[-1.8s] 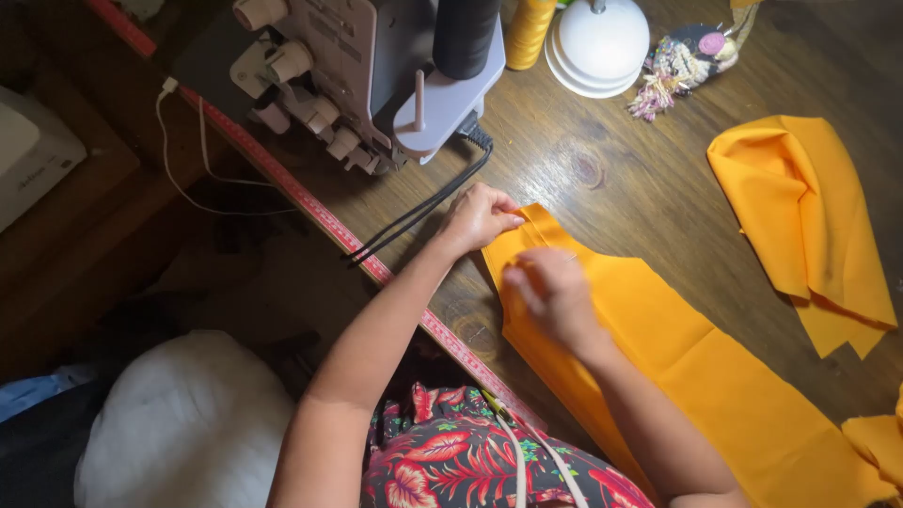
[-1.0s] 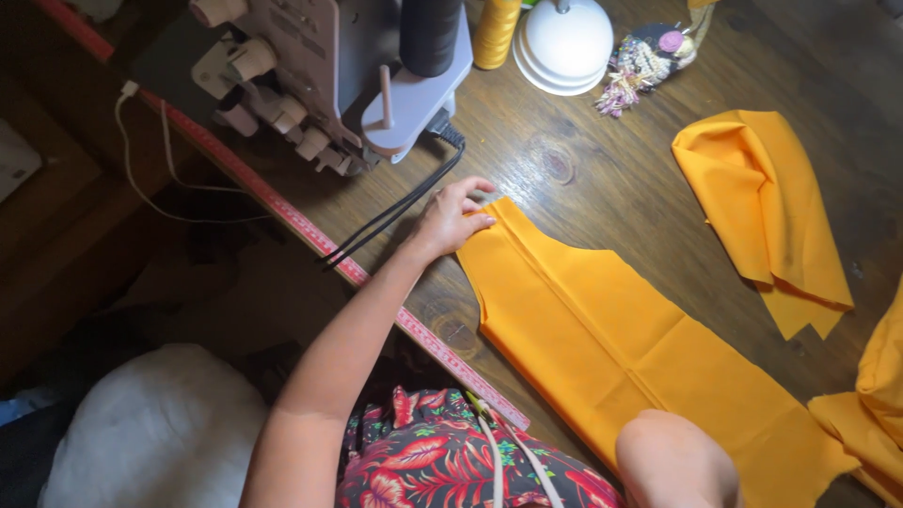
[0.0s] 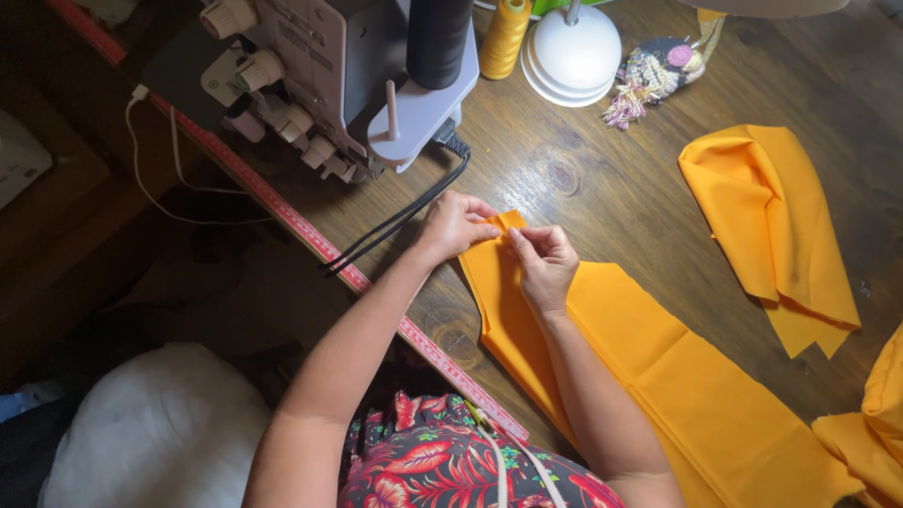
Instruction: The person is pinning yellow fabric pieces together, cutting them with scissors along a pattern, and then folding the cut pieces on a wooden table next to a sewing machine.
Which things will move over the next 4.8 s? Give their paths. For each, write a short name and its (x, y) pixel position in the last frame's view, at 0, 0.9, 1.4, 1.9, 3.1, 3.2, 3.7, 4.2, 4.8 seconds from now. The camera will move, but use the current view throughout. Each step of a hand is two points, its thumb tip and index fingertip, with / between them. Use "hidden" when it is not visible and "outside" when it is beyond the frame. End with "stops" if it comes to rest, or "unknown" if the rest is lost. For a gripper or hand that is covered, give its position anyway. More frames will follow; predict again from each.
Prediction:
folded yellow fabric garment panel: (646, 374) (628, 378) (632, 382) (650, 393) (646, 385) stops
right hand: (511, 228)/(521, 228) (821, 498)/(823, 507) (813, 473)/(823, 492) (559, 273)/(568, 273) (512, 229)/(516, 232) (511, 228)/(517, 231) (505, 231)/(510, 235) (505, 230)/(507, 230) (519, 224)/(527, 226)

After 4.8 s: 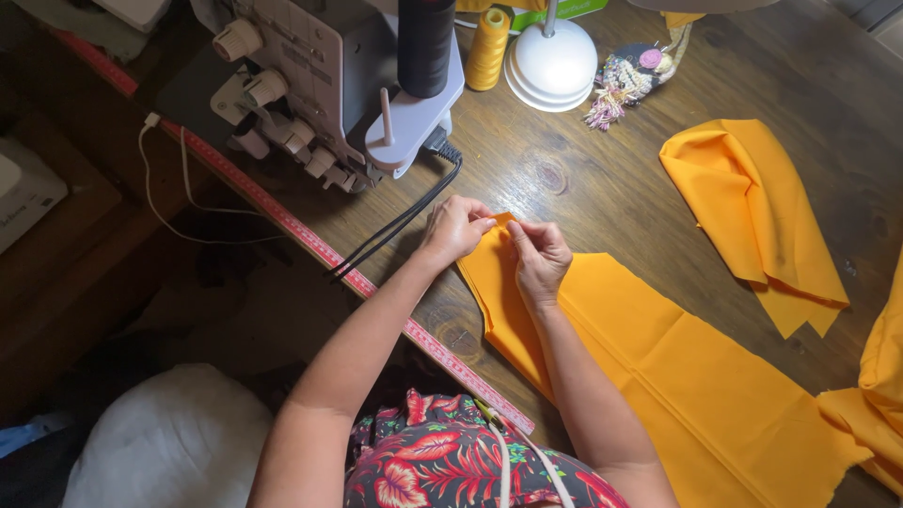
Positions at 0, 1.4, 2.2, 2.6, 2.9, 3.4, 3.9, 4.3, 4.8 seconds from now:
folded yellow fabric garment panel: (642, 370) (640, 363) (605, 343) (612, 339) (623, 335) (620, 336) (616, 339) (607, 352) (635, 363)
crocheted pincushion with tassel: (634, 75) (634, 75) (634, 75) (634, 75) (619, 70) (620, 69) (620, 67) (608, 70) (608, 70)
small sewing pin: hidden hidden hidden hidden hidden hidden hidden (517, 216) (497, 229)
right hand: (511, 222)/(519, 223) (497, 231)/(501, 230) (586, 150)/(592, 153) (631, 58)/(632, 59) (629, 68)/(631, 51) (628, 73)/(632, 61) (630, 66)/(636, 63) (521, 193)/(530, 193) (498, 227)/(504, 231)

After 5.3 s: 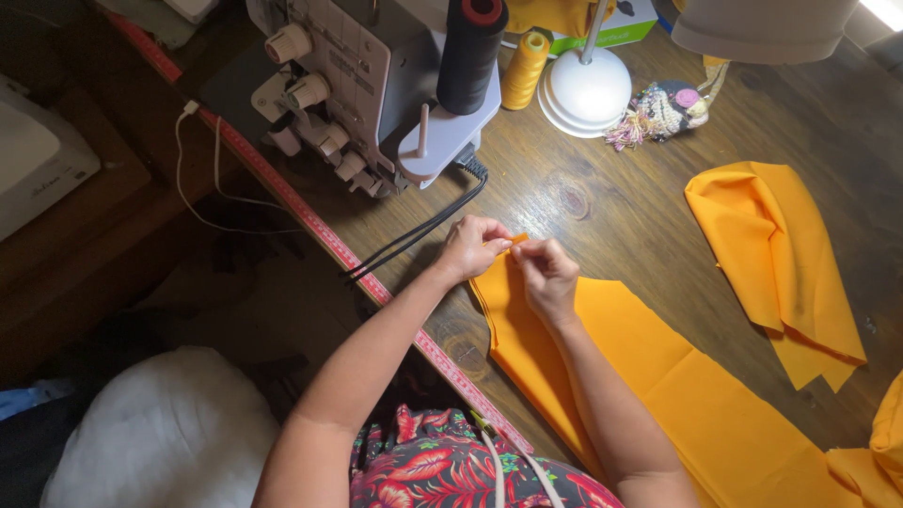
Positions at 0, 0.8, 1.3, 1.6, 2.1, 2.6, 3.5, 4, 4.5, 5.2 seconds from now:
metal scissors: hidden hidden hidden hidden hidden outside outside hidden hidden (431, 368)
left hand: (506, 242)/(513, 237) (505, 243)/(512, 217) (508, 244)/(514, 221) (524, 285)/(527, 239) (517, 336)/(539, 316) (495, 367)/(510, 370) (543, 393)/(538, 372) (552, 386)/(555, 348) (473, 338)/(489, 336) (479, 331)/(478, 334)
right hand: (516, 249)/(518, 254) (522, 242)/(524, 246) (521, 241)/(523, 247) (547, 313)/(564, 274) (547, 391)/(579, 343) (560, 447)/(564, 420) outside unknown

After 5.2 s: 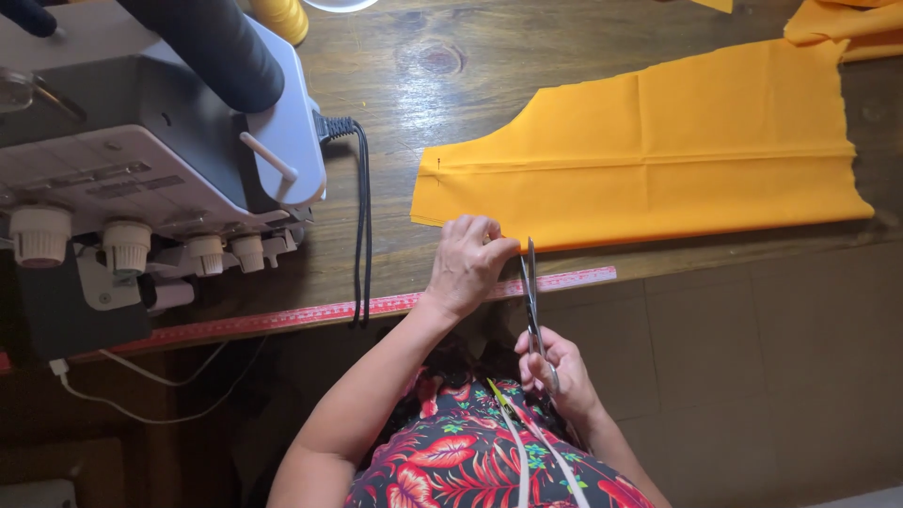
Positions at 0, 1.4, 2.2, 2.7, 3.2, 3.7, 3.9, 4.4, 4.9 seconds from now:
metal scissors: (535, 317) (535, 297) (540, 295) (534, 292) (537, 295) (536, 297) (538, 294) (536, 284) (542, 284)
left hand: (511, 243)/(513, 246) (512, 248)/(512, 254) (511, 250)/(515, 249) (521, 253)/(518, 257) (519, 251)/(524, 264) stops
right hand: (531, 354)/(522, 352) (510, 322)/(519, 330) (512, 327)/(523, 337) (515, 330)/(524, 339) (521, 328)/(529, 343) (524, 328)/(529, 342) (527, 321)/(528, 333) (532, 309)/(532, 324) (538, 309)/(544, 323)

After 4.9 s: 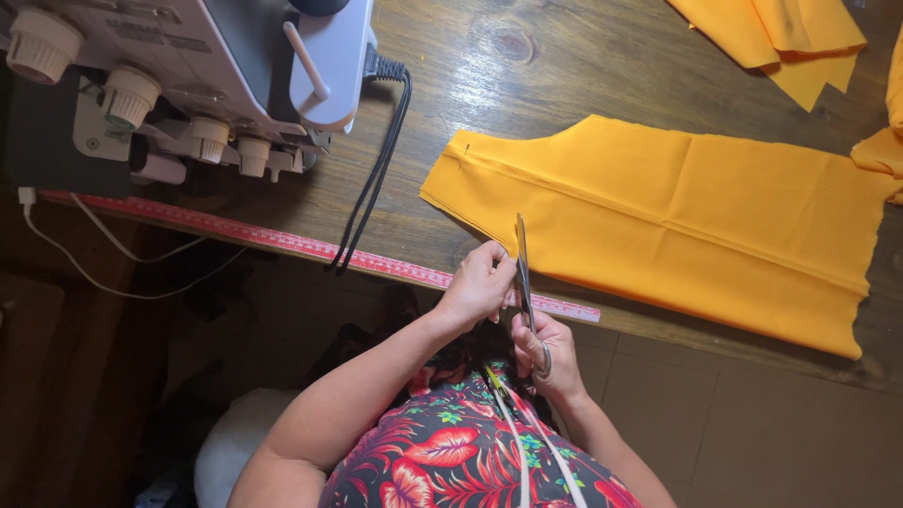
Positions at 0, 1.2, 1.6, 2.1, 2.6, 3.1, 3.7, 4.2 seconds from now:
folded yellow fabric garment panel: (665, 222) (658, 228) (651, 236) (650, 243) (646, 241) (654, 237) (659, 226) (653, 226)
metal scissors: (528, 299) (535, 288) (539, 285) (538, 288) (538, 275) (548, 273) (545, 254) (534, 248)
left hand: (510, 264)/(513, 276) (511, 265)/(512, 277) (502, 255)/(504, 262) (503, 252)/(510, 262) stops
right hand: (513, 322)/(513, 338) (523, 320)/(532, 332) (533, 315)/(544, 332) (535, 317)/(540, 334) (548, 298)/(541, 317) (556, 297)/(582, 313) (559, 284)/(578, 288) (550, 279)/(573, 281)

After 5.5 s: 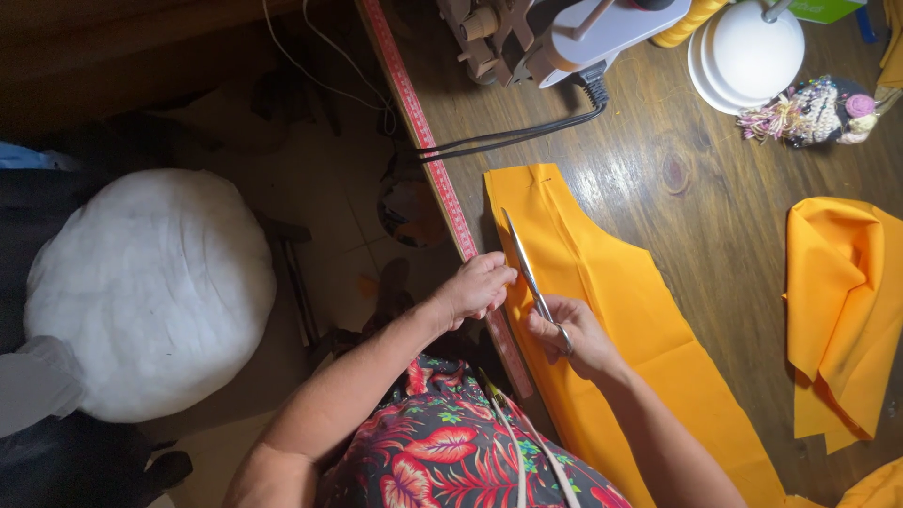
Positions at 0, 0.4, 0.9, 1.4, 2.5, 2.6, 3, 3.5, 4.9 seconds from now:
metal scissors: (533, 285) (529, 273) (526, 274) (521, 264) (512, 242) (511, 242) (511, 245) (508, 245) (716, 261)
left hand: (518, 276)/(507, 284) (514, 274)/(505, 283) (514, 276)/(506, 285) (510, 276)/(505, 284) (507, 275)/(501, 284) (506, 275)/(503, 284) (503, 274)/(502, 285) (501, 275)/(498, 288) (560, 307)/(569, 257)
right hand: (518, 316)/(532, 328) (513, 306)/(529, 321) (508, 311)/(527, 323) (508, 298)/(526, 309) (500, 271)/(515, 289) (501, 268)/(515, 287) (495, 274)/(513, 291) (492, 282)/(514, 296) (743, 310)/(738, 278)

